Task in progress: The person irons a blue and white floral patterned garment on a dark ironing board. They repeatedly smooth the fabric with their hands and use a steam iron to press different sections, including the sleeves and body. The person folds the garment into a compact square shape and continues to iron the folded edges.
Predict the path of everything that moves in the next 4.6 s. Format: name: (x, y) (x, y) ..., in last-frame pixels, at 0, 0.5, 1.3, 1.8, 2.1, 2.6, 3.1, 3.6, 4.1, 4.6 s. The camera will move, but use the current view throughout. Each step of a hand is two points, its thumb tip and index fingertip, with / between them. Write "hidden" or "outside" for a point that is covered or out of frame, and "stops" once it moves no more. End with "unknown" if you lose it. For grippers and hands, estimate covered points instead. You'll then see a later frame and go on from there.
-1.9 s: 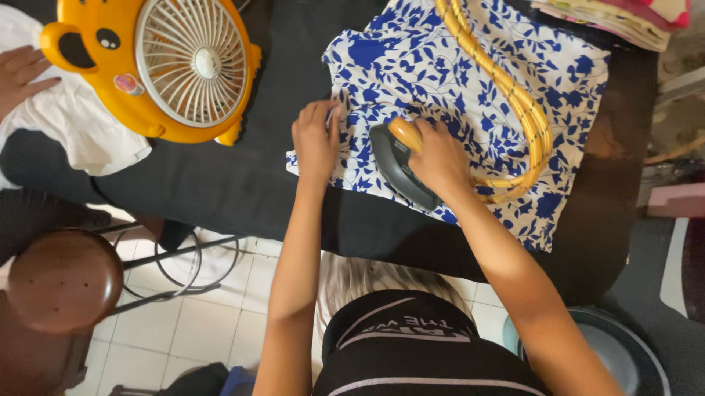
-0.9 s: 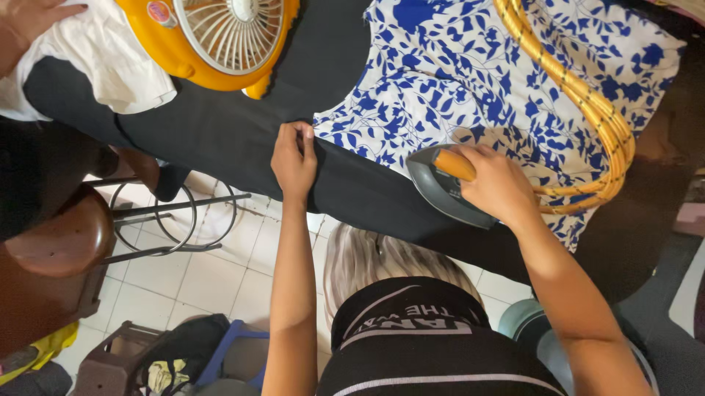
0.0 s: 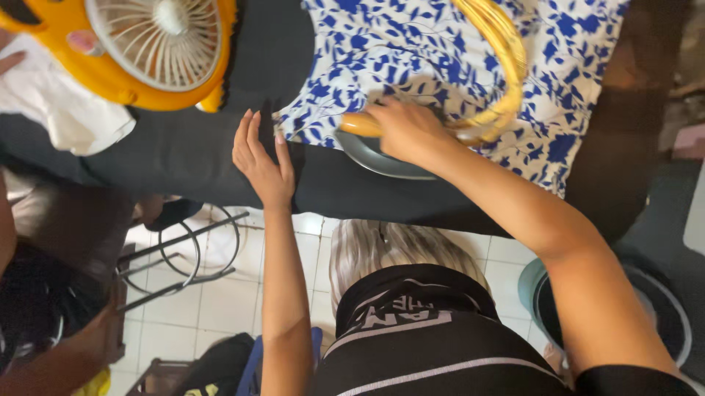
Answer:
steam iron with orange handle: (391, 141) (570, 188) (480, 134) (629, 126) (632, 109) (646, 95) (653, 110) stops
blue and white floral garment: (452, 66) (452, 66) (452, 66) (452, 66) (452, 66) (452, 66) (452, 66) (462, 57) (454, 89) (441, 102)
left hand: (278, 134)/(256, 114) (369, 126)/(369, 101) (397, 120)/(395, 91) (448, 104)/(449, 71) (474, 104)/(474, 68) (465, 102)/(462, 68) outside outside (360, 56)/(379, 24) outside
right hand: (391, 134)/(367, 112) (578, 174)/(582, 151) (494, 128)/(491, 93) (661, 119)/(679, 80) (674, 101)/(700, 67) (682, 73)/outside outside outside (511, 108)/(524, 76) (371, 81)/(370, 67)

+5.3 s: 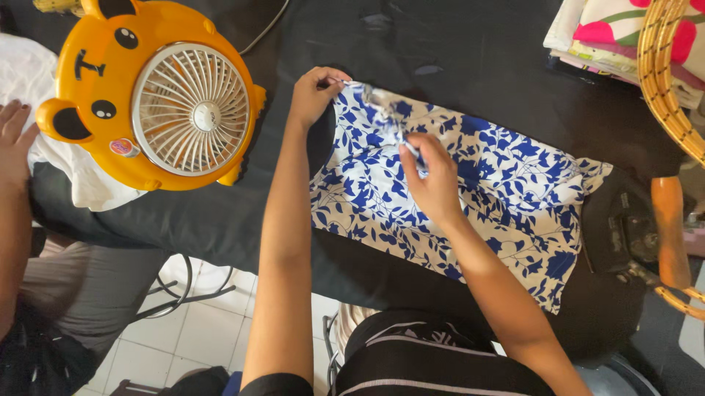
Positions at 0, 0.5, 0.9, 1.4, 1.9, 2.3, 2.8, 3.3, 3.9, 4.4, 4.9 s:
steam iron with orange handle: (634, 228) (634, 228) (634, 228) (634, 212) (618, 144) (555, 89) (556, 102) stops
left hand: (341, 87)/(346, 78) (336, 96)/(341, 96) (348, 101)/(344, 86) (495, 193)/(516, 167) (492, 209)/(503, 180) (494, 205)/(505, 176) (443, 212)/(448, 181) (413, 215)/(427, 195) (392, 224)/(417, 210) (393, 224)/(398, 211) (375, 127)/(365, 97)
right hand: (402, 151)/(405, 144) (374, 211)/(373, 200) (399, 214)/(400, 191) (660, 202)/(691, 204) (629, 119)/(654, 114) (547, 75)/(566, 54) (569, 212)/(598, 189) (590, 215)/(595, 210) (588, 264)/(592, 255) (572, 267)/(581, 258) (459, 190)/(464, 163)

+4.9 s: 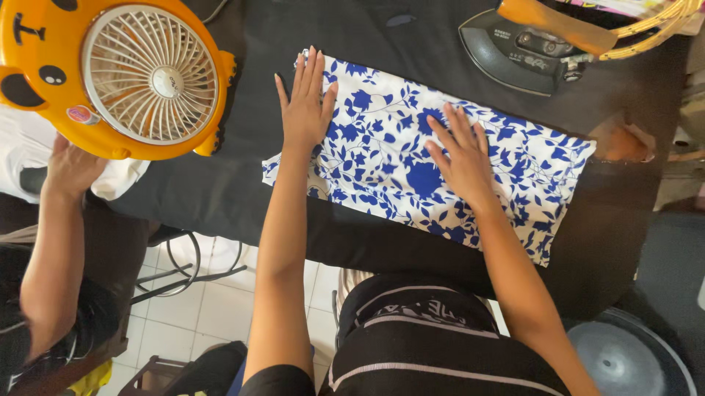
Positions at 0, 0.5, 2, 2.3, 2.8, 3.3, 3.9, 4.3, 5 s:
steam iron with orange handle: (524, 48) (524, 48) (509, 131) (504, 130) (513, 171) (502, 179) (578, 158) (510, 147) (347, 69)
left hand: (334, 86)/(320, 54) (321, 165)/(321, 138) (366, 124)/(343, 91) (366, 125)/(343, 92) unknown
right hand: (424, 145)/(427, 117) (416, 199)/(416, 164) (514, 135)/(540, 95) (520, 135)/(515, 71) (515, 186)/(503, 149) (490, 204)/(486, 176) (566, 144)/(601, 122) (506, 151)/(516, 119) (334, 56)/(338, 23)

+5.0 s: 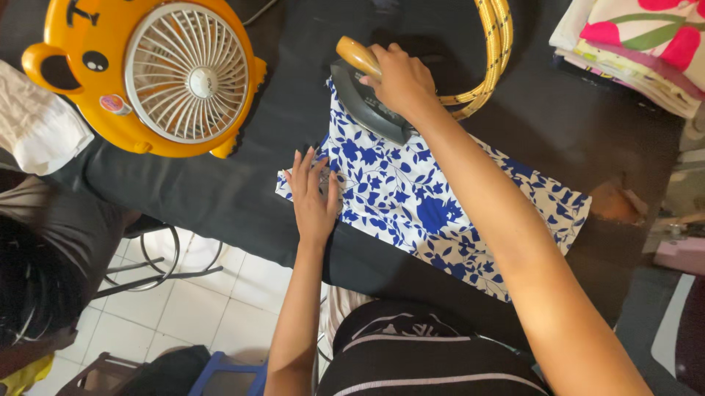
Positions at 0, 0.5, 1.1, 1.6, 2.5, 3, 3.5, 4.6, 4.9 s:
steam iron with orange handle: (372, 97) (474, 185) (391, 177) (405, 201) (436, 206) (444, 111) (473, 66) (484, 66) (484, 66)
blue and white floral garment: (430, 189) (430, 189) (430, 189) (430, 189) (430, 189) (430, 189) (430, 189) (425, 171) (425, 167)
left hand: (334, 176)/(326, 162) (328, 180)/(314, 159) (307, 178)/(302, 163) (302, 182)/(298, 163) (333, 172)/(321, 149) (326, 169)/(332, 158) (333, 167)/(331, 152) (464, 197)/(469, 168) (404, 175)/(404, 154)
right hand: (362, 83)/(371, 53) (464, 180)/(476, 149) (372, 180)/(372, 150) (398, 219)/(390, 189) (421, 205)/(425, 175) (450, 97)/(451, 64) (468, 59)/(479, 24) (535, 229)/(547, 220) (540, 209)/(546, 193)

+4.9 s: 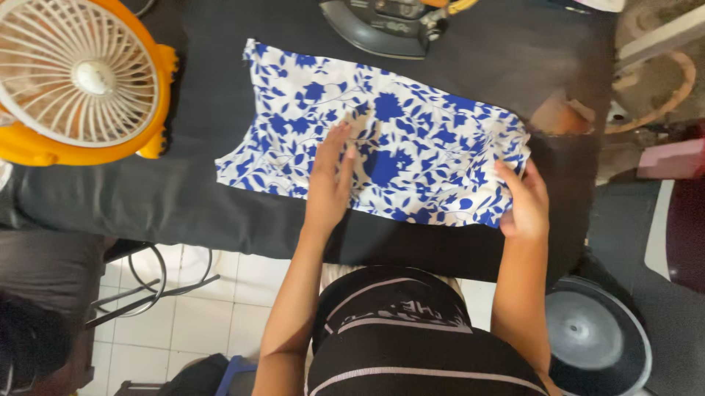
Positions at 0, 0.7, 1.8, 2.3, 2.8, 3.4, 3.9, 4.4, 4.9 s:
steam iron with orange handle: (383, 21) (383, 21) (383, 21) (383, 21) (383, 21) (383, 21) (416, 14) (478, 47) (424, 117)
blue and white floral garment: (377, 141) (342, 140) (342, 143) (341, 133) (363, 134) stops
left hand: (351, 154)/(348, 131) (287, 157)/(278, 138) (306, 64)/(296, 61) (400, 204)/(389, 182) (415, 210)/(413, 198) (434, 195)/(436, 157) (368, 93)/(368, 68) (335, 98)/(335, 70) (328, 122)/(314, 93)
right hand: (499, 167)/(504, 148) (334, 163)/(340, 126) (417, 96)/(426, 81) (416, 124)/(432, 96) (443, 88)/(445, 77) (421, 102)/(418, 82) (408, 6)/outside (492, 31)/(516, 26) (432, 132)/(430, 61)

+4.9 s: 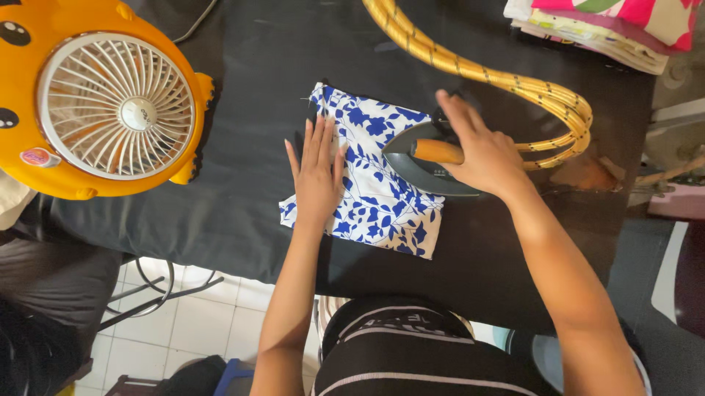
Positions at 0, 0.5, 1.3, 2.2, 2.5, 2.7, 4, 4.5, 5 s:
steam iron with orange handle: (441, 157) (395, 129) (452, 171) (405, 178) (424, 185) (391, 185) (378, 210) (382, 228) (435, 195)
left hand: (341, 152)/(328, 124) (329, 154)/(318, 127) (339, 155)/(318, 127) (315, 222)/(304, 224) (311, 221)/(303, 222) (306, 219)/(299, 219) (279, 224)/(277, 217) (280, 218)/(274, 207) (331, 212)/(327, 195)
right hand: (444, 164)/(444, 97) (403, 122)/(386, 94) (462, 165)/(453, 134) (416, 181)/(393, 158) (437, 186)/(412, 164) (406, 187)/(378, 167) (387, 216)/(360, 192) (391, 240)/(365, 211) (445, 189)/(437, 163)

